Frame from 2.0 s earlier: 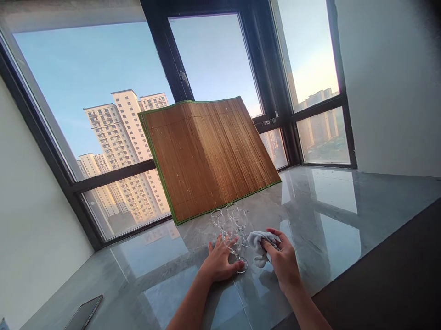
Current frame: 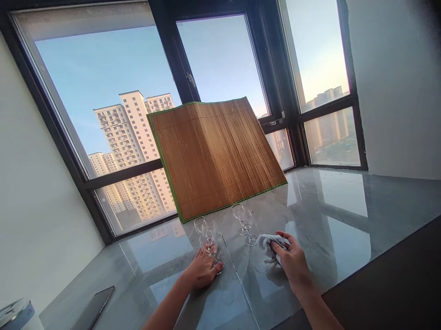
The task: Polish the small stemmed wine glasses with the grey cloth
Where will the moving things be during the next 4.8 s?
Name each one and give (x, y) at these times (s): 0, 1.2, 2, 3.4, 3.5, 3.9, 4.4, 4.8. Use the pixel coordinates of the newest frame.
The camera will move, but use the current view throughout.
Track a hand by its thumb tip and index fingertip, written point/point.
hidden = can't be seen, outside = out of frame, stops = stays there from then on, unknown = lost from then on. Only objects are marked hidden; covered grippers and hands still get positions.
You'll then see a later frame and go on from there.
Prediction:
grey cloth: (271, 247) (293, 247) (293, 247) (293, 247) (293, 247) (293, 247) (303, 252) (275, 238)
small stemmed wine glass: (212, 247) (194, 255) (194, 255) (192, 257) (192, 257) stops
small stemmed wine glass: (205, 238) (190, 245) stops
small stemmed wine glass: (247, 227) (247, 228) (240, 227) (203, 238) stops
small stemmed wine glass: (201, 230) (187, 234) stops
small stemmed wine glass: (240, 218) (239, 220) (233, 220) (202, 229) stops
left hand: (222, 264)/(217, 247) (203, 268)/(202, 252) (202, 271)/(202, 254) (198, 273)/(202, 250) (198, 272)/(203, 251) (200, 270)/(202, 252) (199, 268)/(197, 263) (193, 266)/(193, 262)
right hand: (270, 238)/(275, 232) (240, 235)/(248, 221) (233, 233)/(234, 225) unknown

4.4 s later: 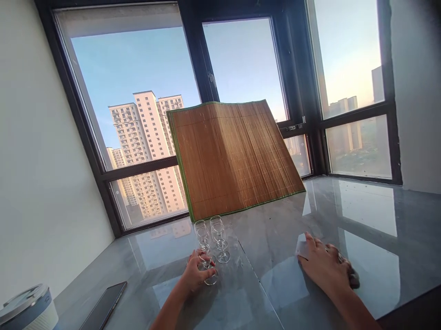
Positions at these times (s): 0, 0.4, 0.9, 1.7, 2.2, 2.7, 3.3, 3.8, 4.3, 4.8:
grey cloth: (341, 266) (304, 247) (307, 258) (260, 241) (262, 223) (266, 223) (263, 226) (269, 248) (268, 246) (272, 246)
small stemmed wine glass: (206, 259) (206, 260) (203, 262) (247, 235) (250, 244) (251, 242) (246, 241) (256, 253) (254, 252) (262, 251)
left hand: (216, 271)/(213, 266) (212, 269)/(209, 264) (212, 275)/(210, 274) (244, 246)/(248, 252) (242, 254)/(247, 257) (244, 252)/(248, 254) (239, 250)/(242, 249) (251, 259)/(252, 263) (251, 259)/(250, 265) (259, 259)/(258, 275)
right hand: (302, 250)/(304, 234) (309, 251)/(305, 235) (309, 257)/(315, 239) (258, 242)/(265, 228) (264, 226)/(265, 207) (274, 233)/(266, 215) (266, 242)/(254, 214) (266, 245)/(250, 224) (264, 225)/(250, 223) (273, 221)/(261, 222)

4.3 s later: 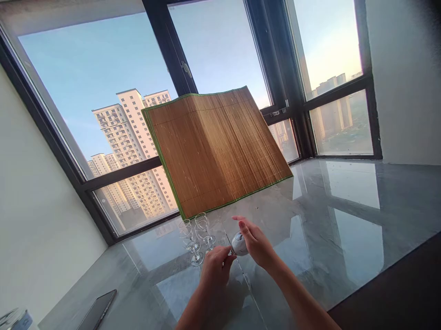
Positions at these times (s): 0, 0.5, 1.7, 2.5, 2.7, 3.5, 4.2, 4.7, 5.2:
grey cloth: (240, 243) (245, 242) (261, 221) (232, 256) (236, 250) (282, 223) (267, 227) (260, 238) (260, 241)
small stemmed wine glass: (236, 247) (240, 246) (226, 236) (205, 235) (205, 236) (250, 216) stops
small stemmed wine glass: (192, 247) (192, 247) (192, 247) (192, 247) (192, 247) (192, 247) (192, 247) (190, 247) (183, 240)
left hand: (234, 254)/(234, 259) (238, 254)/(240, 269) (230, 245)/(233, 244) (217, 238)/(216, 238) (217, 237)/(216, 238) (255, 223)/(254, 223) (196, 241)/(193, 242) (193, 246)/(182, 243) (188, 242)/(180, 238)
right hand: (241, 220)/(231, 219) (250, 215)/(242, 216) (274, 210)/(269, 209) (229, 244)/(229, 234) (237, 235)/(237, 231) (280, 216)/(290, 199) (263, 224)/(270, 214) (260, 232)/(268, 218) (270, 246)/(263, 220)

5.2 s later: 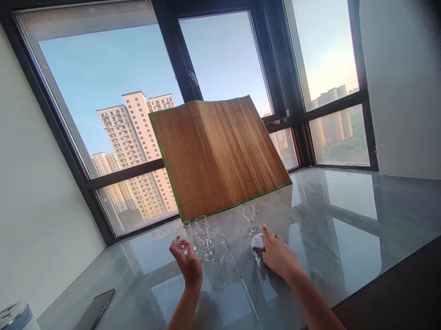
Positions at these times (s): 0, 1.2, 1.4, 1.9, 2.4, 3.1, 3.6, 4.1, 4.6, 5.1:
grey cloth: (258, 246) (232, 245) (241, 237) (231, 247) (228, 258) (226, 254) (229, 250) (246, 235) (230, 252) (260, 238)
small stemmed wine glass: (184, 241) (223, 247) (230, 245) (223, 250) (225, 255) (221, 255) (220, 253) (218, 248) (226, 250) (253, 231)
left hand: (188, 244)/(180, 239) (221, 254)/(222, 240) (224, 261)/(227, 243) (217, 261)/(221, 244) (223, 267)/(228, 247) (228, 260)/(228, 247) (228, 255)/(228, 247) (224, 261)/(225, 245) (229, 266)/(228, 242) (208, 245)/(208, 244)
right hand: (268, 251)/(261, 226) (238, 247)/(231, 223) (245, 238)/(240, 220) (235, 247)/(230, 224) (231, 275)/(221, 234) (229, 264)/(219, 233) (226, 254)/(222, 233) (244, 232)/(249, 221) (232, 264)/(226, 238) (260, 243)/(261, 226)

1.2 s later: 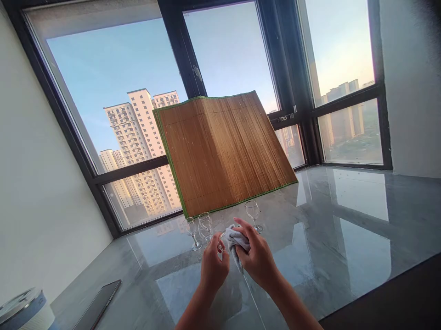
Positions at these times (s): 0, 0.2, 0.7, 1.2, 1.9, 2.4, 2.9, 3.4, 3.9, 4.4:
grey cloth: (236, 242) (244, 235) (234, 244) (232, 254) (229, 251) (232, 247) (250, 232) (233, 248) (263, 235) (270, 238)
small stemmed wine glass: (226, 244) (233, 242) (226, 247) (228, 252) (224, 251) (223, 249) (221, 244) (229, 247) (258, 228) (265, 230)
left hand: (224, 250)/(225, 237) (227, 257)/(231, 239) (220, 257)/(225, 241) (226, 263)/(231, 244) (231, 256)/(231, 243) (232, 251)/(231, 244) (227, 257)/(228, 242) (232, 262)/(232, 238) (211, 241)/(211, 240) (203, 241)/(197, 237)
right hand: (241, 244)/(234, 220) (249, 235)/(243, 217) (238, 244)/(233, 221) (234, 271)/(224, 230) (233, 261)/(223, 230) (229, 250)/(225, 229) (247, 230)/(253, 219) (235, 261)/(229, 235) (263, 241)/(265, 224) (270, 240)/(274, 224)

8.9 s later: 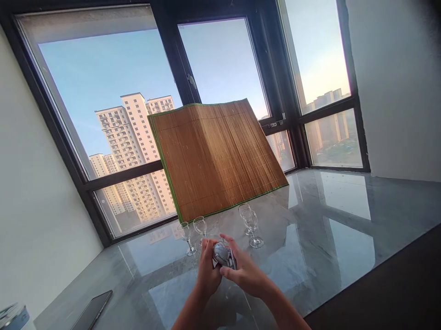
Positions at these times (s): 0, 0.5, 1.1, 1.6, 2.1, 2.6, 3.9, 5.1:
grey cloth: (224, 256) (228, 253) (224, 250) (221, 252) (233, 248) (266, 226) (265, 224) (245, 234)
small stemmed wine glass: (219, 254) (222, 252) (218, 249) (214, 252) (223, 249) (217, 244) (233, 223) (233, 223)
small stemmed wine glass: (187, 238) (187, 238) (187, 238) (187, 238) (187, 238) (187, 238) (188, 240) (219, 238)
left hand: (222, 260)/(222, 250) (228, 256)/(225, 250) (224, 254)/(223, 248) (224, 252)/(223, 249) (230, 256)/(228, 254) (225, 245)/(221, 245) (187, 243)/(176, 240) (216, 245)/(218, 236)
right hand: (226, 273)/(219, 235) (227, 264)/(223, 233) (223, 258)/(218, 234) (224, 256)/(216, 240) (236, 248)/(232, 234) (273, 221)/(276, 210) (271, 217)/(269, 212) (241, 240)/(242, 220)

